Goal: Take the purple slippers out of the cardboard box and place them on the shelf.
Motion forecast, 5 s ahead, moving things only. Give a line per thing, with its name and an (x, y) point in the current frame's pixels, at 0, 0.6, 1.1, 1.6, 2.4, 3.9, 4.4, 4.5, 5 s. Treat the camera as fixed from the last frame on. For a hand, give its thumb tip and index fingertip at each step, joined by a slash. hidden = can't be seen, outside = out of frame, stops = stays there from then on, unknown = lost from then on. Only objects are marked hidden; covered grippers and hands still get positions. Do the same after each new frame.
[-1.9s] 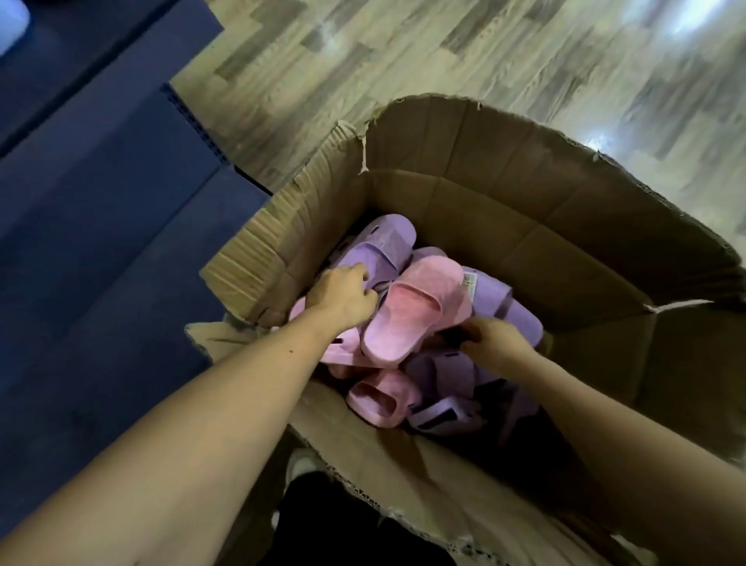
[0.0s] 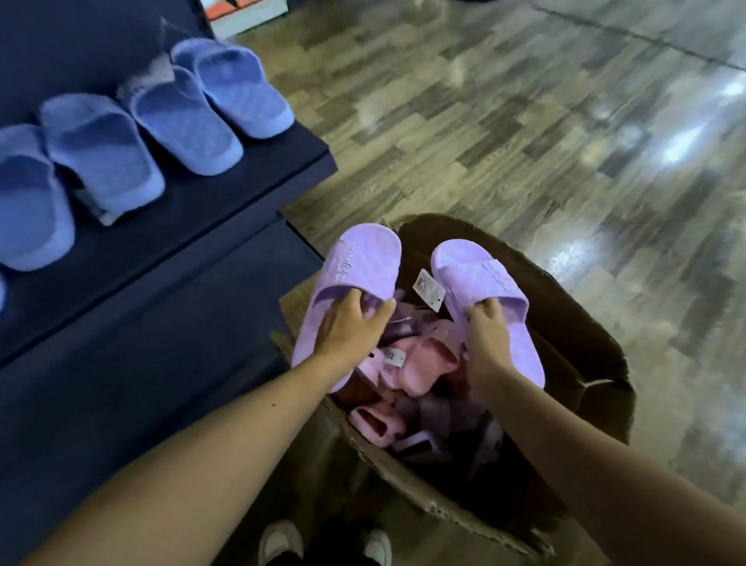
purple quilted slipper: (350, 298) outside hidden hidden hidden hidden hidden hidden hidden
purple quilted slipper: (487, 306) outside hidden hidden hidden hidden hidden hidden hidden
left hand: (389, 294)/(364, 293) (18, 497)/(1, 459) unknown
right hand: (462, 308)/(454, 297) outside/(79, 421) unknown

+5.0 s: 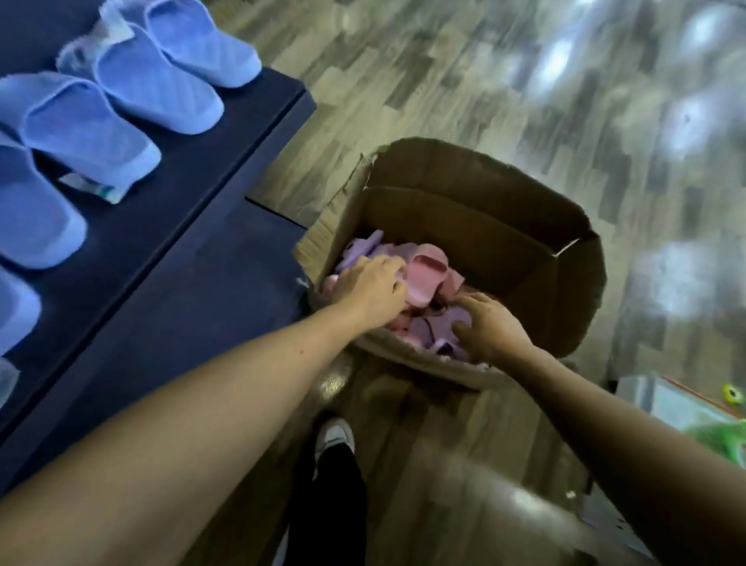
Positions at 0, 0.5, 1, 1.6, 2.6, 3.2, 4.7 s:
purple quilted slipper: hidden hidden hidden hidden (462, 246) (532, 255) (524, 70)
purple quilted slipper: hidden (400, 229) (390, 229) (391, 245) (504, 217) (571, 156) hidden
purple quilted slipper: hidden (373, 219) (370, 230) (379, 244) (388, 232) (378, 243) (378, 243)
left hand: (402, 281)/(400, 271) (375, 247)/(373, 249) (366, 245)/(359, 242) (366, 252)/(363, 237) (389, 248)/(376, 240) (474, 270)/(461, 264) (495, 81)/(455, 116)
right hand: (452, 316)/(445, 295) (431, 277)/(426, 274) (399, 246)/(396, 242) (386, 266)/(393, 260) (498, 222)/(505, 232) (550, 177)/(561, 190) unknown

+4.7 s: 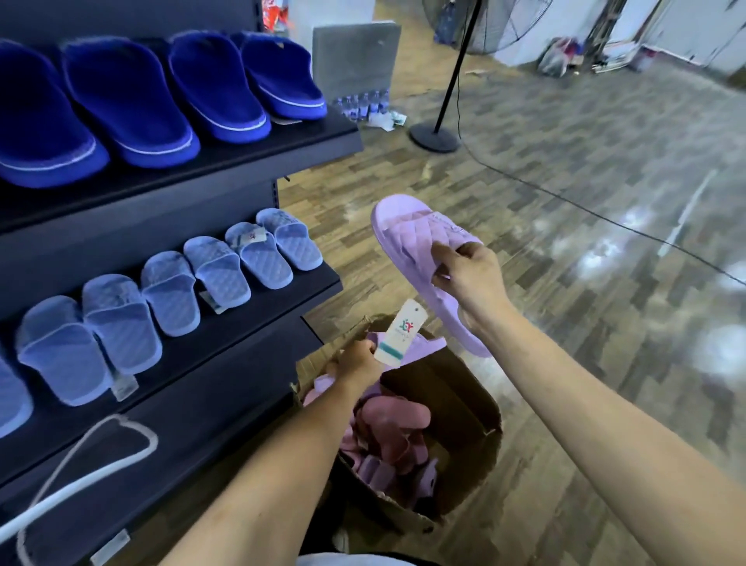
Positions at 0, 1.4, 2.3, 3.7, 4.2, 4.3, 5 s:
purple quilted slipper: (402, 349) outside outside hidden hidden hidden hidden
purple quilted slipper: (431, 266) outside hidden hidden hidden hidden hidden
left hand: (384, 352)/(373, 353) outside outside unknown
right hand: (436, 249)/(449, 264) outside unknown

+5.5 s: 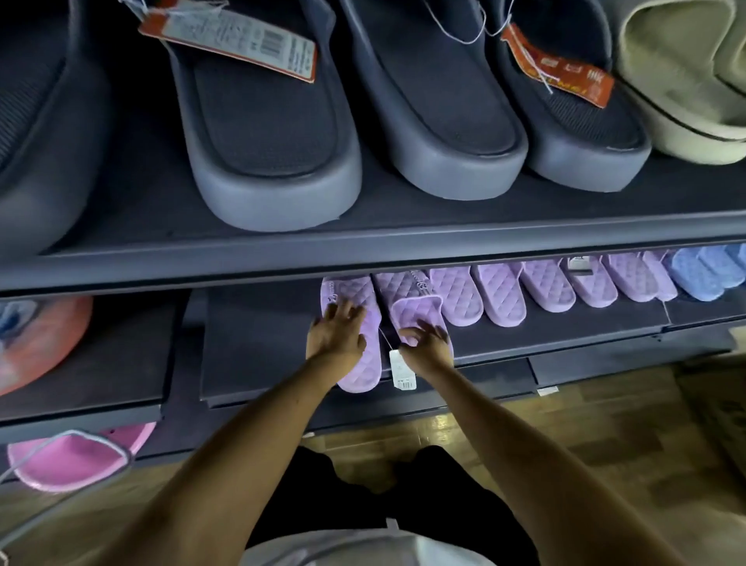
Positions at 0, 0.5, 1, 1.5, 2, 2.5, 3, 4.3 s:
purple quilted slipper: (353, 333) (352, 310) (339, 286) (334, 295) stops
purple quilted slipper: (414, 313) (409, 297) (392, 277) stops
left hand: (361, 331)/(360, 306) (376, 374)/(368, 317) (355, 338)/(364, 305) (410, 318)/(410, 293) outside outside outside outside
right hand: (398, 342)/(394, 332) (396, 345)/(391, 330) (385, 340)/(381, 314) (438, 324)/(437, 323) outside outside outside outside

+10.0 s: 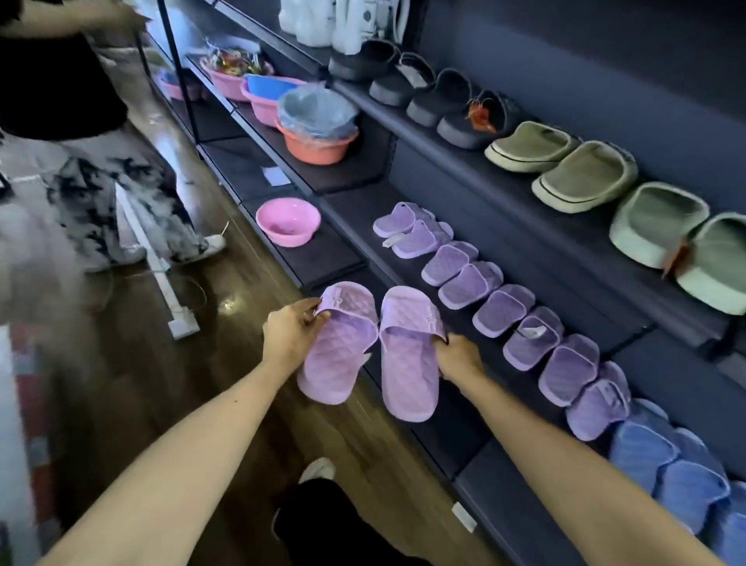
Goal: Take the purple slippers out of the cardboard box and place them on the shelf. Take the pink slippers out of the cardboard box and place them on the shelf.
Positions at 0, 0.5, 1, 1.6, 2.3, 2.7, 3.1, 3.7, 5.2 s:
purple quilted slipper: (339, 342) (303, 224) (300, 180) (320, 177) (345, 188) (342, 176) (359, 181) (355, 174) hidden
purple quilted slipper: (409, 352) (355, 245) (335, 203) (348, 202) (358, 189) (367, 191) (379, 193) (373, 189) hidden
left hand: (325, 308)/(319, 298) (293, 204)/(296, 200) (299, 166)/(304, 167) (324, 169)/(328, 173) (342, 179)/(346, 182) (337, 193)/(346, 196) (354, 205)/(362, 193) (352, 198)/(365, 193) outside
right hand: (430, 333)/(434, 345) (373, 237)/(373, 254) (350, 205)/(350, 214) (364, 203)/(371, 210) (344, 198)/(364, 200) (347, 202)/(366, 200) (358, 205)/(374, 200) (362, 212)/(375, 209) outside

